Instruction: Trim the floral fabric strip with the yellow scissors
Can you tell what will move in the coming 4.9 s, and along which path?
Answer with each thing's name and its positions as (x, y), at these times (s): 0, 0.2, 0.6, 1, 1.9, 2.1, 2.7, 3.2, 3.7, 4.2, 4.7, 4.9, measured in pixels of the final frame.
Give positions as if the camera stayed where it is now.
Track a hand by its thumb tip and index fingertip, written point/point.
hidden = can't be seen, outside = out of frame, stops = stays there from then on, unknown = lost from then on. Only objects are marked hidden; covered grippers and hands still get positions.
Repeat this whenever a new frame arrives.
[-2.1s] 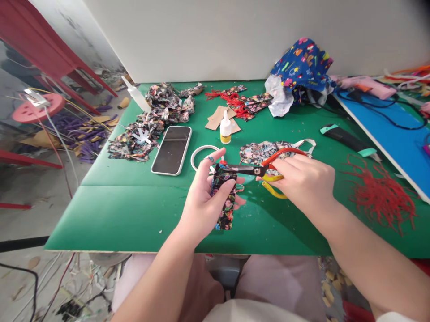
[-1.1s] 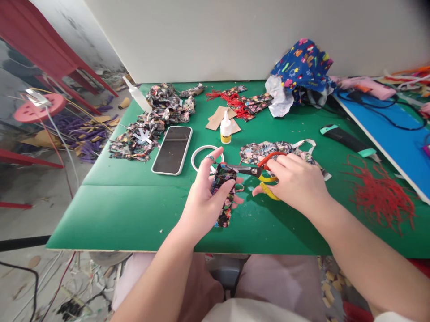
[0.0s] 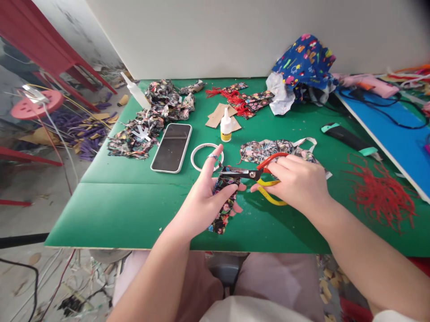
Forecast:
scissors with yellow and red handles: (257, 175) (257, 175) (257, 174) (257, 174) (278, 163) (285, 169) (265, 176) stops
left hand: (240, 183)/(217, 147) (240, 183)/(219, 147) (240, 183)/(218, 147) (239, 183)/(217, 148) (237, 186)/(226, 151) (239, 189)/(218, 143) (238, 185)/(209, 139) (240, 186)/(207, 139) (239, 187)/(208, 140) (238, 186)/(209, 141) stops
right hand: (259, 177)/(274, 175) (257, 178)/(273, 174) (259, 177)/(276, 176) (262, 175)/(275, 174) (261, 173)/(279, 169) (259, 189)/(276, 167) (257, 185)/(269, 158) (260, 180)/(268, 155) (260, 182)/(267, 156) (262, 180)/(266, 158) (265, 177)/(265, 160) (264, 180)/(264, 161)

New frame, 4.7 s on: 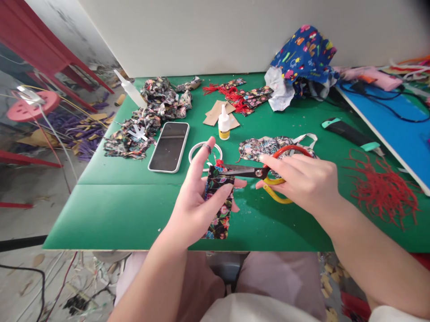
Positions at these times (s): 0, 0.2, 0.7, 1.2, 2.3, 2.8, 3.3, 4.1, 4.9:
black floral fabric strip with red tie: (219, 205) (218, 205) (219, 203) (214, 197) (216, 202) (217, 203) (218, 205) (218, 205) (221, 207)
left hand: (236, 185)/(208, 140) (235, 185)/(208, 140) (235, 182)/(209, 140) (228, 184)/(202, 136) (233, 184)/(211, 141) (235, 186)/(215, 143) (236, 186)/(217, 144) (232, 185)/(218, 144) (233, 185)/(222, 145)
right hand: (265, 175)/(264, 157) (263, 178)/(263, 158) (264, 173)/(263, 160) (254, 191)/(266, 155) (257, 185)/(261, 164) (258, 182)/(261, 164) (259, 181)/(260, 164) (255, 190)/(258, 167) (258, 182)/(260, 165)

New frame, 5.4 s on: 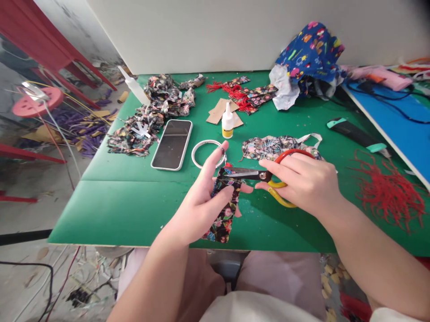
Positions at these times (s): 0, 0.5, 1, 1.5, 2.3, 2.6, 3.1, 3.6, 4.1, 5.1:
left hand: (237, 186)/(225, 142) (234, 186)/(227, 142) (237, 185)/(227, 145) (236, 184)/(226, 143) (235, 185)/(226, 144) (237, 187)/(224, 142) (242, 186)/(226, 144) (241, 188)/(226, 145) (239, 187)/(213, 137) (241, 187)/(217, 140)
right hand: (263, 181)/(264, 164) (266, 178)/(265, 165) (269, 175)/(268, 165) (261, 184)/(265, 166) (254, 198)/(262, 165) (255, 189)/(260, 165) (262, 182)/(261, 165) (261, 181)/(263, 165) (255, 194)/(267, 159) (260, 182)/(262, 161)

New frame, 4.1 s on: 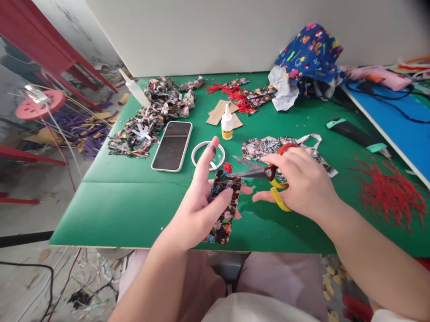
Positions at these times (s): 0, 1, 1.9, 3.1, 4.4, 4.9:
scissors with yellow and red handles: (271, 173) (267, 178) (267, 177) (269, 176) (265, 181) (262, 183)
left hand: (238, 188)/(212, 139) (240, 188)/(216, 142) (236, 185)/(214, 141) (233, 182)/(210, 140) (242, 197)/(224, 146) (232, 201)/(231, 152)
right hand: (254, 195)/(266, 160) (259, 183)/(261, 162) (262, 181)/(264, 163) (263, 182)/(265, 163) (258, 185)/(262, 167) (262, 182)/(264, 174)

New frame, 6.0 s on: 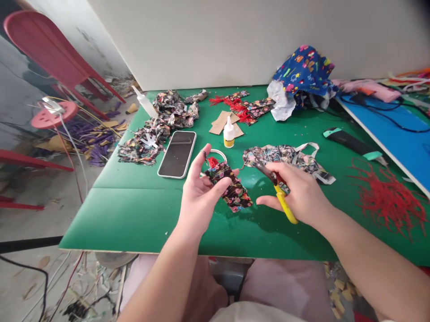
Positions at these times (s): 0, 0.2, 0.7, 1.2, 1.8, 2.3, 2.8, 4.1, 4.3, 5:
scissors with yellow and red handles: (275, 182) (269, 184) (270, 181) (269, 181) (269, 178) (282, 174) (272, 179) (280, 175) (277, 177) (272, 175)
black floral fabric strip with red tie: (228, 186) (231, 187) (241, 202) (245, 205) (244, 203) (236, 191) (222, 178) (246, 183) (230, 173) (206, 170)
left hand: (232, 179)/(207, 145) (235, 182)/(210, 148) (245, 191)/(210, 149) (250, 191)/(211, 149) (250, 190)/(210, 150) (237, 185)/(212, 151) (215, 169)/(210, 159) (257, 188)/(260, 192) (245, 180)/(248, 186) (223, 177)/(228, 183)
right hand: (255, 200)/(264, 172) (256, 193)/(263, 173) (270, 181)/(266, 163) (265, 184)/(265, 163) (268, 180)/(265, 163) (259, 187)/(271, 153) (258, 189)/(257, 160) (263, 183)/(265, 174) (261, 193)/(266, 168) (260, 186)/(264, 158)

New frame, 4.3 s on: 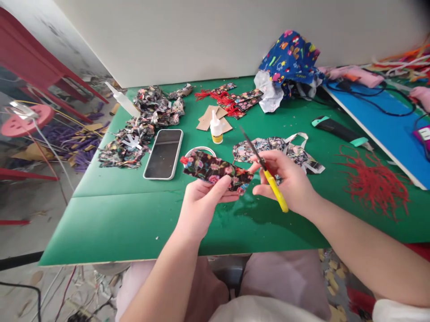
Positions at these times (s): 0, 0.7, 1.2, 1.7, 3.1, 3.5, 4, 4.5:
black floral fabric strip with red tie: (216, 171) (189, 169) (191, 167) (191, 167) (195, 165) stops
left hand: (232, 177)/(237, 183) (208, 176)/(215, 181) (207, 177)/(211, 179) (208, 177)/(210, 181) (208, 174)/(212, 180) (209, 174)/(211, 180) (210, 174)/(213, 181) (211, 176)/(214, 179)
right hand: (250, 189)/(254, 162) (250, 182)/(252, 152) (249, 182)/(250, 157) (248, 181)/(250, 159) (252, 178)/(253, 161) (253, 177)/(254, 163) (253, 176)/(258, 161) (246, 184)/(253, 159)

